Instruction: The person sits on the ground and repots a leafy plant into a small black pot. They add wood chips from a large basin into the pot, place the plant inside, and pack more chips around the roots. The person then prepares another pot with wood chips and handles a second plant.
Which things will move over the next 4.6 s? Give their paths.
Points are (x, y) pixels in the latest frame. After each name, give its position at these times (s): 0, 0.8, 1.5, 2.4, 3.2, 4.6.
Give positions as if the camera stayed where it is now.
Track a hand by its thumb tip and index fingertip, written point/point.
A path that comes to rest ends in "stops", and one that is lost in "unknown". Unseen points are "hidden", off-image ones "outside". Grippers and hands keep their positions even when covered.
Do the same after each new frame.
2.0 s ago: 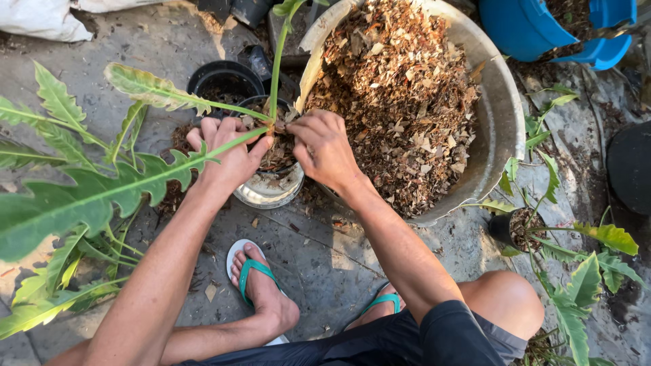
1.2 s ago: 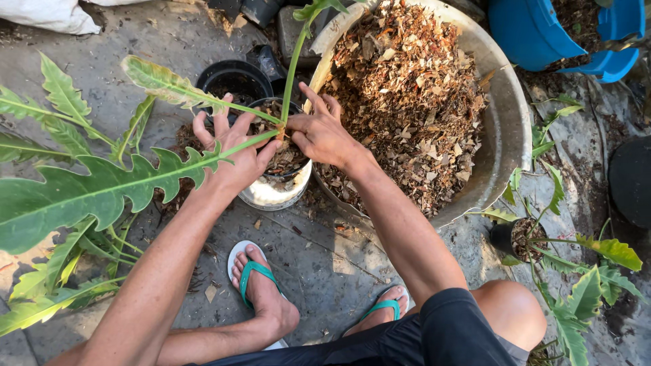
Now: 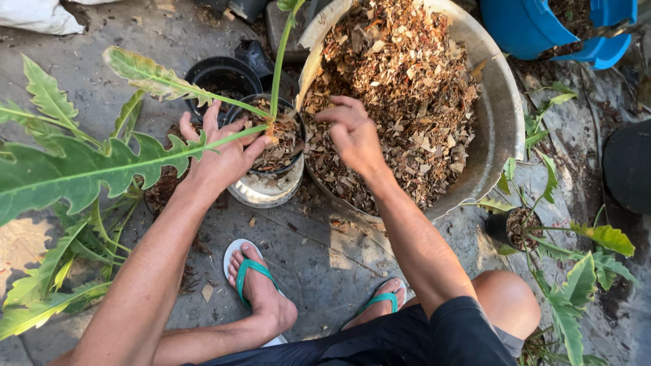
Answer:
left hand: (267, 142)/(262, 134) (266, 143)/(260, 136) (266, 145)/(263, 135) (267, 144)/(268, 131) (265, 143)/(267, 134) (266, 147)/(260, 118)
right hand: (335, 134)/(317, 125) (338, 172)/(333, 163) (359, 168)/(360, 143) (277, 114)/(284, 92) (276, 120)/(277, 84) (289, 135)/(280, 116)

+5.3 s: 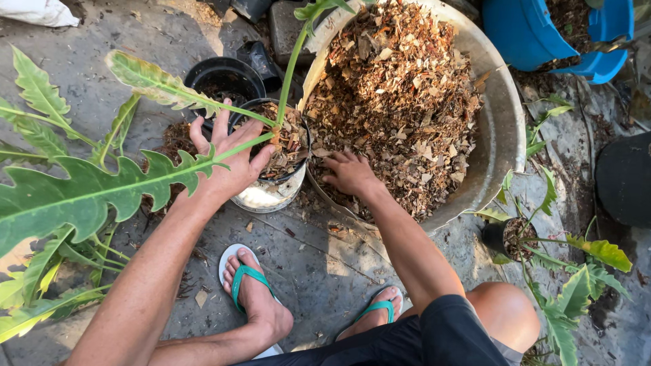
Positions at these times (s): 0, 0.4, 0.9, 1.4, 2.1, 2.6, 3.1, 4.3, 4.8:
small black pot: (271, 140) (271, 140) (271, 140) (272, 139) (272, 142) (273, 145) (281, 154) stops
plant with three large serrated leaves: (274, 130) (274, 130) (274, 130) (278, 130) (277, 131) (285, 138) (294, 150) stops
left hand: (269, 148)/(264, 123) (269, 151)/(261, 122) (267, 148)/(258, 120) (254, 137)/(247, 111) (244, 141)/(219, 102) (242, 145)/(238, 119) (246, 150)/(262, 125) (262, 150)/(274, 114) (266, 158)/(271, 125)
right hand: (323, 176)/(323, 157) (341, 192)/(342, 186) (366, 188)/(353, 176) (386, 204)/(373, 185) (378, 180)/(380, 160) (372, 174)/(370, 159) (333, 122)/(330, 106) (287, 152)/(280, 133) (303, 141)/(295, 119)

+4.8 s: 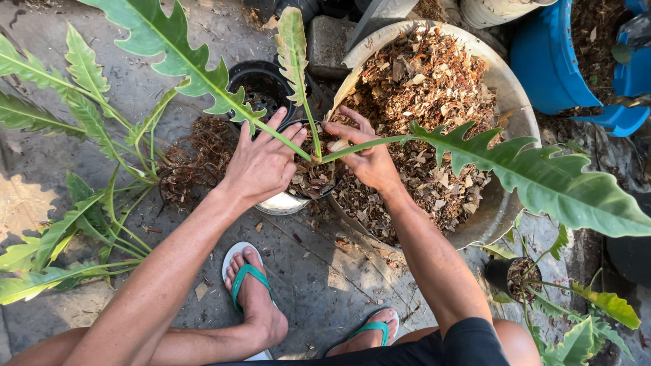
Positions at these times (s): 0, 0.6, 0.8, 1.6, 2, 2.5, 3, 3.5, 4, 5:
small black pot: (303, 162) (303, 162) (303, 162) (303, 162) (303, 162) (305, 154) (301, 153) (313, 148) (318, 148) (317, 154)
plant with three large serrated leaves: (316, 160) (316, 160) (316, 160) (316, 160) (316, 160) (316, 155) (311, 152) (325, 140) (331, 135) (335, 135)
left hand: (289, 163)/(299, 131) (287, 160)/(298, 131) (290, 163)/(298, 135) (289, 156)/(304, 131) (290, 159)/(302, 138) (284, 137)/(297, 120) (277, 134)/(276, 126) (283, 138)/(290, 135) (294, 142)/(296, 135) (295, 148)/(299, 137)
right hand: (328, 152)/(324, 129) (324, 153)/(308, 135) (321, 140)/(316, 126) (324, 156)/(314, 145) (335, 153)/(319, 136) (380, 166)/(374, 157) (342, 192)/(340, 179) (376, 208)/(363, 198) (388, 199)/(388, 181) (321, 175)/(315, 142)

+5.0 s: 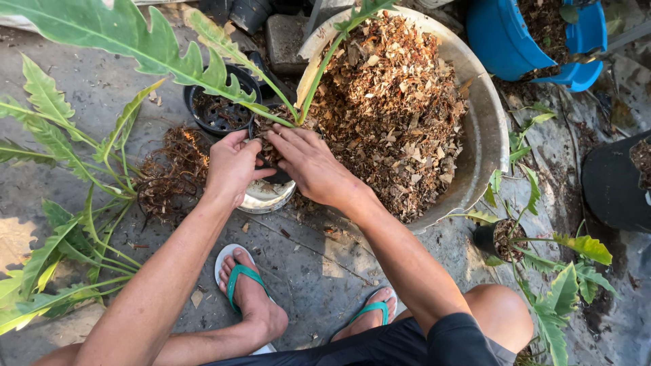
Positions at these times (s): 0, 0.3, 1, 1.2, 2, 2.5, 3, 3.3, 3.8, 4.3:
plant with three large serrated leaves: (297, 125) (297, 130) (288, 141) stops
left hand: (260, 144)/(263, 133) (259, 145)/(261, 136) (245, 153)/(235, 118) (260, 167)/(262, 140) (267, 166)/(259, 153) (270, 166)/(267, 145) (269, 166)/(265, 145) (263, 158)/(264, 131) stops
right hand: (286, 165)/(273, 133) (286, 168)/(271, 149) (291, 178)/(281, 163) (284, 190)/(275, 167) (284, 185)/(280, 167) (296, 174)/(296, 160) (306, 156)/(292, 136) (303, 154)/(290, 138) (302, 150)/(277, 127) (310, 164)/(296, 145)

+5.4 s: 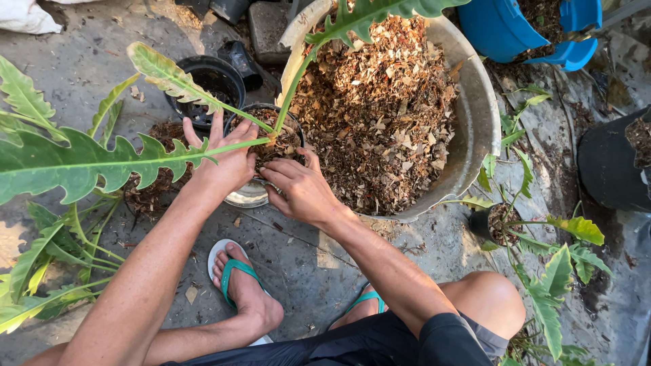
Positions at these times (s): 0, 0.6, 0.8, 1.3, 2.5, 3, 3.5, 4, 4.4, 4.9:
left hand: (249, 157)/(253, 128) (258, 156)/(257, 126) (264, 158)/(255, 122) (258, 162)/(250, 127) (258, 165)/(246, 139) (244, 161)/(240, 134) (243, 164)/(246, 130) (257, 163)/(259, 146) (258, 164)/(253, 127) (249, 159)/(249, 133)
right hand: (270, 190)/(264, 171) (377, 172)/(392, 153) (369, 166)/(374, 153) (382, 172)/(385, 160) (369, 167)/(374, 151) (282, 177)/(264, 152) (272, 181)/(252, 157) (298, 168)/(291, 158) (329, 160)/(325, 143) (257, 190)/(250, 164)

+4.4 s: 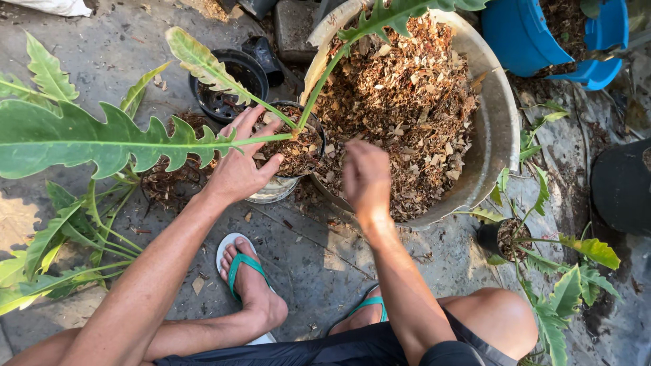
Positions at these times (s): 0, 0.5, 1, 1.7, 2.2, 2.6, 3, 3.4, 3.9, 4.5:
left hand: (279, 160)/(278, 123) (271, 154)/(273, 129) (274, 157)/(273, 136) (284, 160)/(276, 124) (286, 160)/(276, 119) (291, 164)/(281, 121) (294, 162)/(284, 114) (272, 148)/(277, 114) (255, 146)/(256, 102) (259, 146)/(263, 97)
right hand: (350, 162)/(348, 145) (275, 186)/(271, 160) (305, 164)/(307, 147) (317, 167)/(307, 143) (324, 179)/(315, 163) (387, 181)/(398, 179) (387, 209)/(387, 198) (399, 185)/(399, 176) (300, 106)/(299, 89) (279, 122)/(277, 111)

